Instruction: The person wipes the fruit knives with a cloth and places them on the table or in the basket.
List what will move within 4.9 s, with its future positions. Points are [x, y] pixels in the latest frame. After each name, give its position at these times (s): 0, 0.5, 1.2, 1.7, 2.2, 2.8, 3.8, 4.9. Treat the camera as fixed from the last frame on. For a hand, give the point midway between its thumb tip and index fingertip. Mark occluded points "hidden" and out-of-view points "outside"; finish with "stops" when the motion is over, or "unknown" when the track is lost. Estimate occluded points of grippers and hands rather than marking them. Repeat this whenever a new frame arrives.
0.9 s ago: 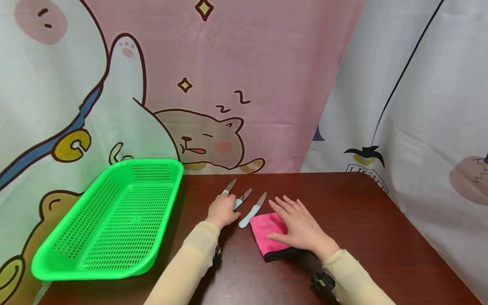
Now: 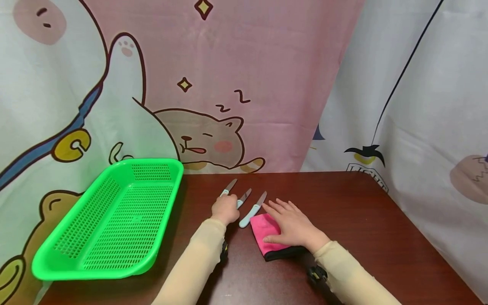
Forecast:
fruit knife with pale blue handle: [240, 202] [241, 202] [245, 199] [246, 198] [245, 198] [242, 199] [244, 199] [250, 209]
pink cloth with black edge: [274, 235] [274, 235] [274, 235] [277, 234] [276, 233] [275, 231] [283, 206] [268, 198]
left hand: [240, 210] [240, 210] [246, 205] [247, 206] [247, 205] [246, 204] [251, 201] [258, 207]

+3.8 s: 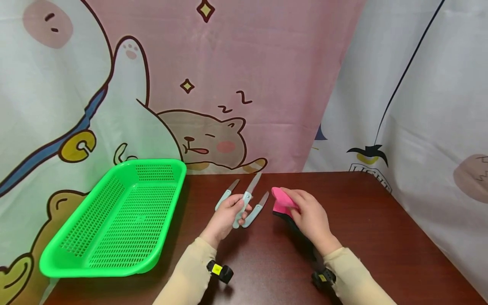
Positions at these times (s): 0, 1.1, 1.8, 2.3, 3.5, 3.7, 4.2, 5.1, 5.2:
fruit knife with pale blue handle: [246, 198] [251, 208] [252, 209] [250, 207] [249, 207] stops
pink cloth with black edge: [285, 206] [270, 197] [275, 189] [273, 190] [266, 195] [268, 192] [271, 189] [263, 201] [261, 202]
left hand: [253, 201] [260, 207] [259, 210] [258, 208] [257, 210] [257, 209] [257, 209] stops
right hand: [290, 200] [270, 196] [280, 187] [279, 187] [270, 194] [272, 191] [277, 187] [267, 199] [265, 201]

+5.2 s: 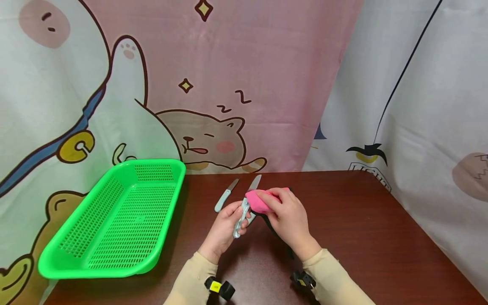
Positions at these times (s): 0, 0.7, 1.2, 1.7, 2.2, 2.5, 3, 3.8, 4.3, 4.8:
fruit knife with pale blue handle: [246, 207] [247, 212] [247, 210] [249, 209] [248, 208] [246, 206] [240, 200] [237, 195] stops
pink cloth with black edge: [261, 202] [259, 203] [261, 201] [268, 191] [276, 188] [281, 191] stops
left hand: [253, 208] [255, 209] [255, 211] [255, 211] [256, 210] [254, 208] [247, 204] [243, 197] [241, 195] [239, 193]
right hand: [265, 201] [263, 203] [267, 198] [274, 189] [282, 185] [288, 187] stops

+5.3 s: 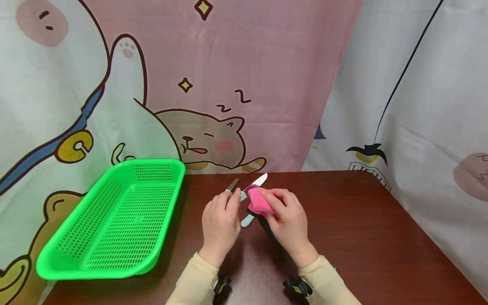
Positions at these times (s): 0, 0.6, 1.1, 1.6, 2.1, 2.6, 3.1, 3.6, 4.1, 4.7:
pink cloth with black edge: [261, 202] [258, 203] [271, 193] [278, 189] [260, 201] [255, 204] [262, 199] [275, 192] [276, 190] [257, 203]
right hand: [266, 200] [262, 200] [278, 188] [288, 184] [264, 197] [260, 201] [266, 196] [282, 187] [284, 186] [262, 201]

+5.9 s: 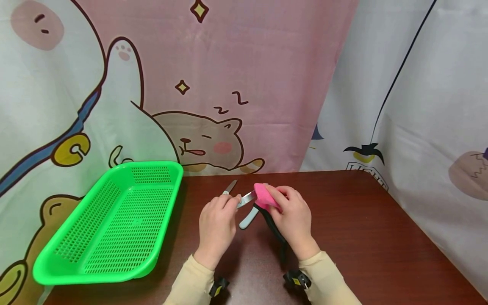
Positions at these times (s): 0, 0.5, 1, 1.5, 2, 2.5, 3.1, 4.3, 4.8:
fruit knife with pale blue handle: [242, 202] [242, 203] [240, 202] [229, 202] [203, 183] [167, 168] [144, 176] hidden [132, 214]
pink cloth with black edge: [265, 198] [280, 191] [285, 189] [282, 196] [281, 198] [282, 201] [283, 201] [288, 201] [292, 202]
left hand: [244, 203] [244, 204] [242, 204] [231, 203] [204, 186] [170, 173] [147, 181] unknown
right hand: [271, 195] [287, 188] [293, 185] [290, 191] [288, 194] [290, 196] [290, 196] [295, 197] [300, 198]

